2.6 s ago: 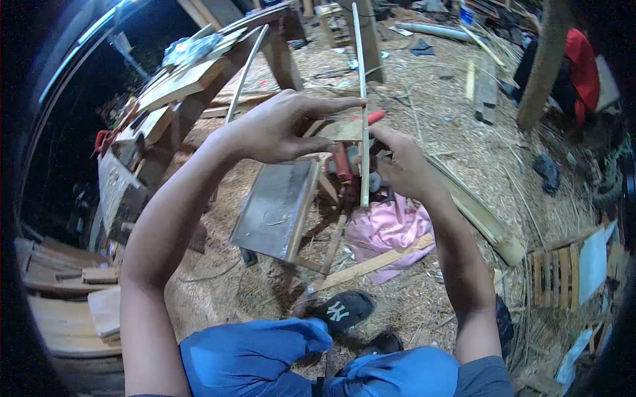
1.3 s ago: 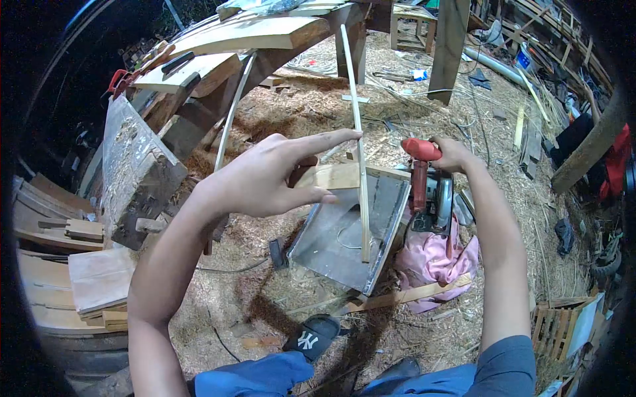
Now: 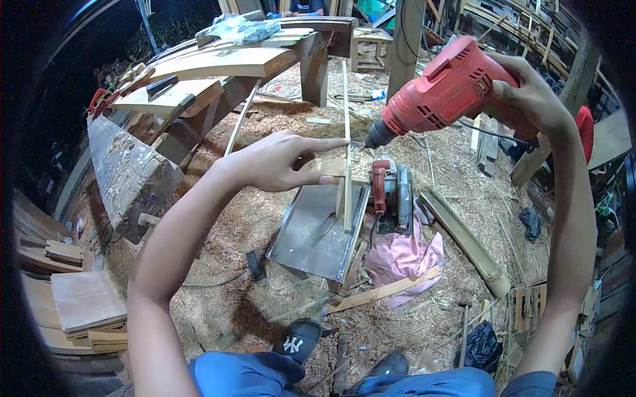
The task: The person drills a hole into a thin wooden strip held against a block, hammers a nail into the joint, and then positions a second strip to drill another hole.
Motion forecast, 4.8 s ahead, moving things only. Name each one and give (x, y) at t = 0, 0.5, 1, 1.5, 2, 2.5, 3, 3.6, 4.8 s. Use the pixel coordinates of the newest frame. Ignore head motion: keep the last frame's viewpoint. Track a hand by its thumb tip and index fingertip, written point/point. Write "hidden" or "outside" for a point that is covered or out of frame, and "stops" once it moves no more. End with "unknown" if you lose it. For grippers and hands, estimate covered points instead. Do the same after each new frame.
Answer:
red electric drill: (445, 89) (411, 68) (401, 70) (400, 69) (390, 58) outside outside outside outside
wooden frame of blocks and thin strips: (338, 167) (334, 165) (330, 167) (331, 166) (334, 169) (325, 155) (317, 169) (311, 175) (308, 173)
left hand: (323, 180)/(346, 140) (319, 175)/(338, 137) (317, 176)/(336, 139) (315, 174)/(338, 138) (316, 177)/(339, 133) (323, 170)/(332, 128) (317, 179)/(321, 152) (313, 181)/(305, 162) (311, 186)/(304, 150)
right hand: (490, 80)/(466, 63) (455, 57)/(438, 36) (439, 54)/(414, 30) (438, 55)/(415, 27) (415, 46)/(401, 40) (400, 34)/(354, 3) (383, 47)/(324, 12) (377, 47)/(319, 17) (388, 48)/(327, 12)

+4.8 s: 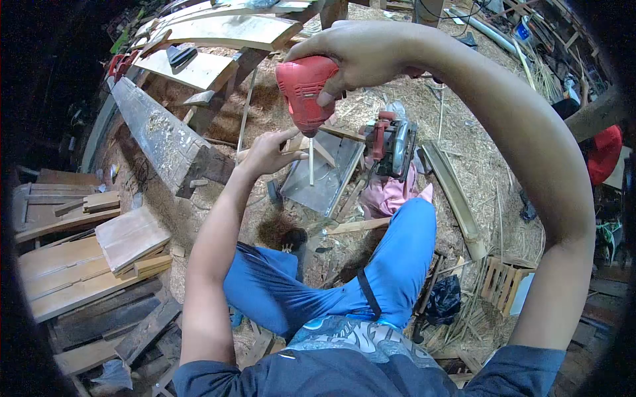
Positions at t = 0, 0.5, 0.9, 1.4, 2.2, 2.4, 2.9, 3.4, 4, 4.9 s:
red electric drill: (306, 87) (310, 88) (310, 87) (310, 87) (313, 87) (315, 85) (318, 86) (318, 86) (321, 87) (326, 84)
left hand: (304, 155)/(302, 125) (311, 152)/(309, 124) (311, 150)/(309, 126) (310, 149)/(309, 126) (312, 148)/(316, 120) (310, 148)/(312, 122) (316, 149)/(317, 122) (314, 149)/(314, 120) stops
right hand: (331, 101)/(294, 56) (331, 101)/(299, 61) (331, 99)/(291, 58) (331, 97)/(294, 56) (335, 96)/(296, 58) (335, 94)/(300, 54) (341, 94)/(302, 53) (340, 93)/(301, 55) (343, 95)/(303, 56) (346, 92)/(310, 52)

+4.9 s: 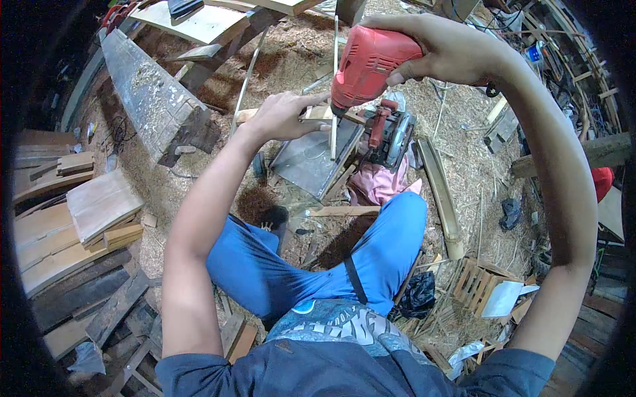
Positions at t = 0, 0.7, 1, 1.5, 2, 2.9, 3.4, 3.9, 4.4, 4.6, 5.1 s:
red electric drill: (371, 62) (374, 63) (377, 63) (377, 63) (378, 63) (379, 64) (378, 65) (377, 67) stops
right hand: (392, 76)/(361, 23) (393, 83)/(364, 34) (394, 79)/(369, 24) (395, 78)/(371, 22) (396, 79)/(372, 35) (397, 83)/(370, 38) (395, 81)/(370, 36) (392, 83)/(368, 37) (394, 87)/(372, 31) (396, 82)/(375, 26) (400, 88)/(376, 31)

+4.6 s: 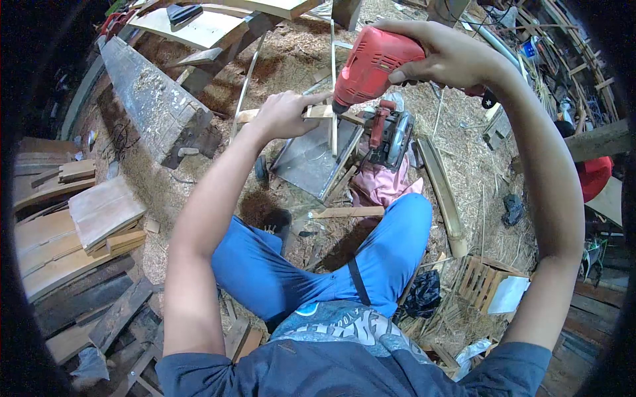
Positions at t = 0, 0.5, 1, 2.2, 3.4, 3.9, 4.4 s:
red electric drill: (376, 64) (378, 66) (420, 52) (417, 99) (394, 111) stops
wooden frame of blocks and thin strips: (323, 111) (325, 112) (324, 109) (339, 105) (334, 111) (339, 102) (355, 99)
left hand: (322, 123)/(333, 92) (326, 119)/(330, 98) (326, 116)/(335, 94) (338, 116)/(330, 98) (332, 124)/(326, 101) (339, 114)/(337, 97) (354, 108)/(352, 97)
right hand: (393, 78)/(371, 25) (397, 83)/(372, 29) (439, 72)/(431, 22) (425, 102)/(426, 103) (404, 129)/(398, 109) (400, 140)/(406, 121) (423, 122)/(414, 115)

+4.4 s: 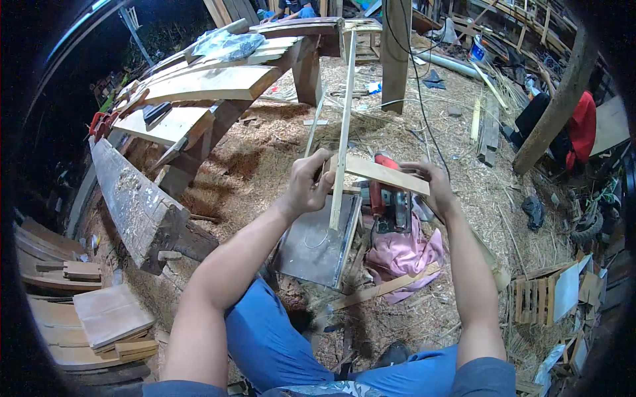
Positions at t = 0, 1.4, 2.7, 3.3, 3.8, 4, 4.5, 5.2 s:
wooden frame of blocks and thin strips: (339, 164) (342, 189) (339, 190) (339, 188) (340, 186) (341, 186) (343, 186) (350, 185)
left hand: (337, 168)/(333, 159) (346, 143)/(346, 146) (340, 144)/(347, 162) (341, 142)/(350, 161) (343, 141)/(347, 161) (343, 142)/(347, 161) (344, 142)/(349, 163) (348, 155)/(356, 168)
right hand: (418, 163)/(406, 162) (426, 190)/(419, 181) (422, 190)/(415, 180) (422, 188)/(414, 179) (423, 186)/(416, 177) (424, 185)/(416, 178) (425, 183)/(418, 176) (430, 181)/(423, 174)

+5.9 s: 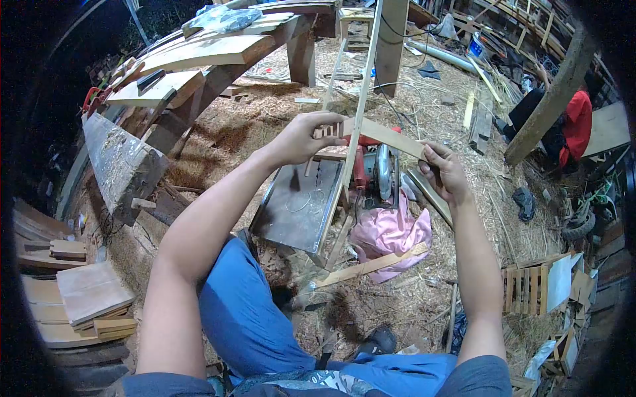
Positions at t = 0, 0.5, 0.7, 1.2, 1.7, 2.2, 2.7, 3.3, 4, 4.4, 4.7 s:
wooden frame of blocks and thin strips: (353, 126) (357, 114) (359, 107) (369, 123) (374, 126) (365, 120) (364, 119) (378, 131) (452, 172) (469, 233) (458, 238)
left hand: (341, 142)/(344, 119) (337, 131)/(341, 109) (337, 125)/(341, 103) (344, 137)/(350, 114) (349, 139)/(354, 116) (346, 134)/(349, 113) (347, 130)/(347, 110) (359, 139)/(360, 118) (442, 178)/(445, 156) (458, 231)/(465, 218) (454, 238)/(458, 226)
right hand: (424, 146)/(415, 141) (402, 148)/(399, 142) (399, 148)/(400, 133) (387, 151)/(386, 124) (384, 152)/(389, 133) (382, 152)/(387, 131) (382, 153)/(388, 130) (389, 153)/(392, 134) (455, 195)/(458, 176) (466, 249)/(472, 235) (456, 254)/(461, 235)

